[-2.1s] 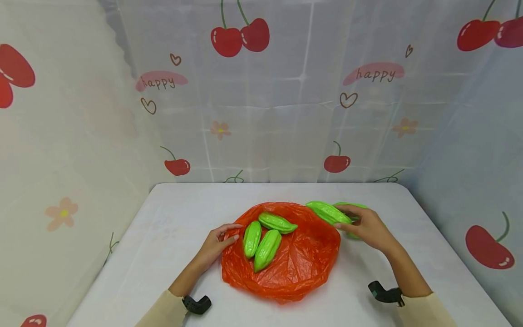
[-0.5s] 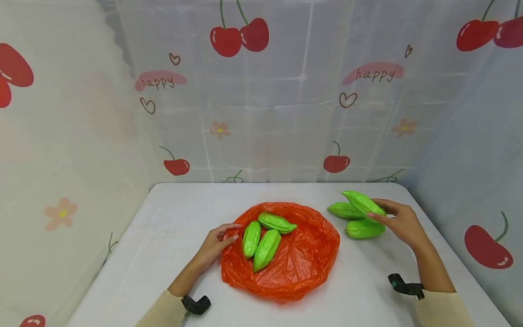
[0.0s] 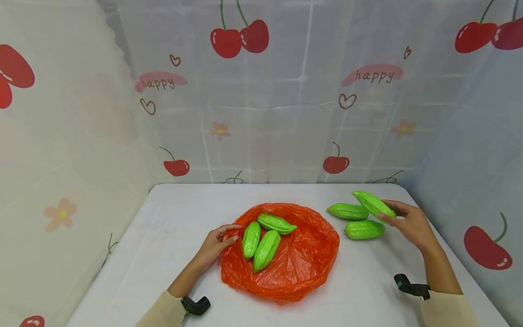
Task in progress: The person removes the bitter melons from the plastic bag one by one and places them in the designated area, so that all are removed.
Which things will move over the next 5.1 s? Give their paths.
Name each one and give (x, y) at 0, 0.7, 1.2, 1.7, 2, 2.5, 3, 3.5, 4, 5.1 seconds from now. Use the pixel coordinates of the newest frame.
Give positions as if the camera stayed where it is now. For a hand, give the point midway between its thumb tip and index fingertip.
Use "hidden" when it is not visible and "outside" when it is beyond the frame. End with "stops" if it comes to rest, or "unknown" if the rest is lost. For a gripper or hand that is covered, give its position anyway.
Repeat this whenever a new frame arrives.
green bitter melon: (374, 205) (382, 211) (385, 216) stops
right hand: (382, 208) (390, 212) (392, 217) (392, 219) (392, 219) (393, 218) (400, 215) (401, 204) (387, 202) (334, 213)

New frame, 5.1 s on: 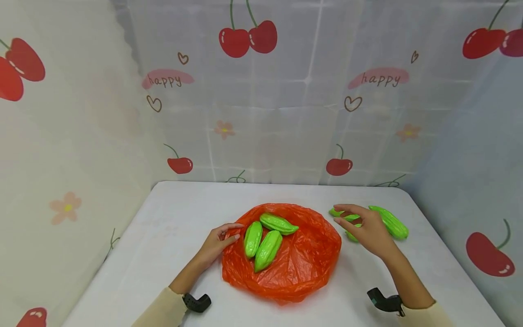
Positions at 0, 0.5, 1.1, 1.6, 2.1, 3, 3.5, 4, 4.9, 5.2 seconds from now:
green bitter melon: (279, 223) (279, 223) (279, 223) (279, 223) (277, 224) (278, 223) (278, 223) (281, 223) (290, 224) (294, 224)
right hand: (337, 214) (309, 219) (289, 220) (283, 218) (283, 217) (284, 224) (283, 225) (287, 222) (297, 224) (301, 225)

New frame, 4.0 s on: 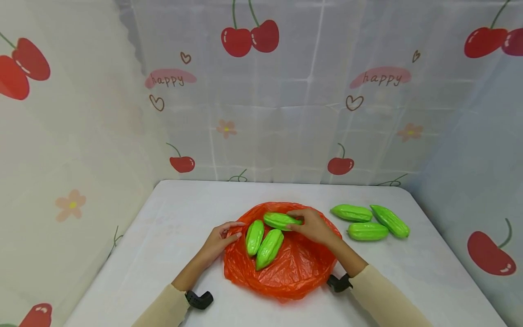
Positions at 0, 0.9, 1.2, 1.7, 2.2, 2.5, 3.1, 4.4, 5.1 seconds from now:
green bitter melon: (283, 222) (292, 222) (295, 222) (300, 225) (307, 226) (313, 228) (328, 231) (357, 245) (368, 253)
right hand: (288, 220) (298, 223) (302, 224) (308, 226) (316, 229) (321, 229) (337, 233) (364, 246) (377, 254)

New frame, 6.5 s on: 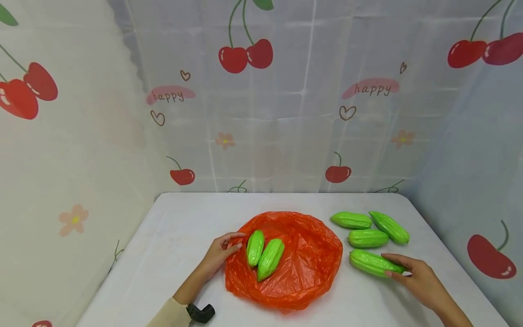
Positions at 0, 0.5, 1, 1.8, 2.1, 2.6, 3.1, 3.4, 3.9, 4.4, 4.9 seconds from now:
right hand: (385, 264) (383, 265) (384, 266) (384, 261) (377, 257) (356, 251) (336, 247) (324, 247) (304, 248) (289, 247) (281, 243)

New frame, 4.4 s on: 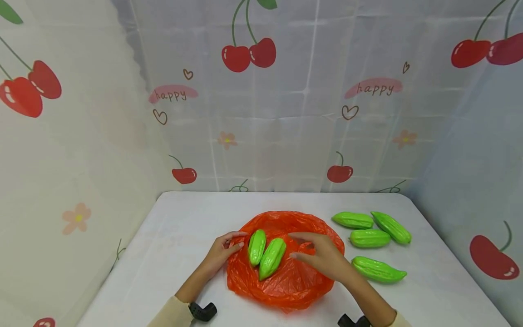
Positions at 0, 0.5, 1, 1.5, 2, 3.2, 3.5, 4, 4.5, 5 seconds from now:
right hand: (291, 247) (283, 243) (280, 242) (278, 244) (277, 245) (277, 250) (278, 252) (279, 252) (281, 250) (285, 245)

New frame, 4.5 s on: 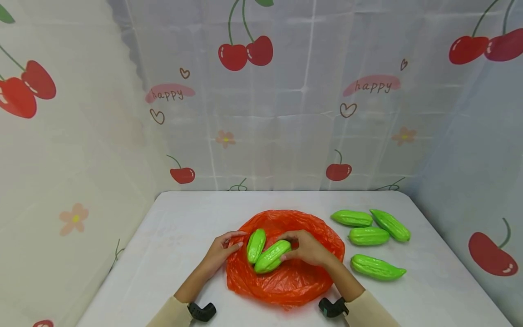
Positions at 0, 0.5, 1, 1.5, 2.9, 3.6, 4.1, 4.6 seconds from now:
green bitter melon: (273, 256) (275, 251) (278, 247) (283, 240) (310, 235) (336, 239) (356, 239) (370, 241)
right hand: (281, 249) (284, 244) (287, 240) (292, 235) (320, 229) (347, 234) (367, 236) (381, 239)

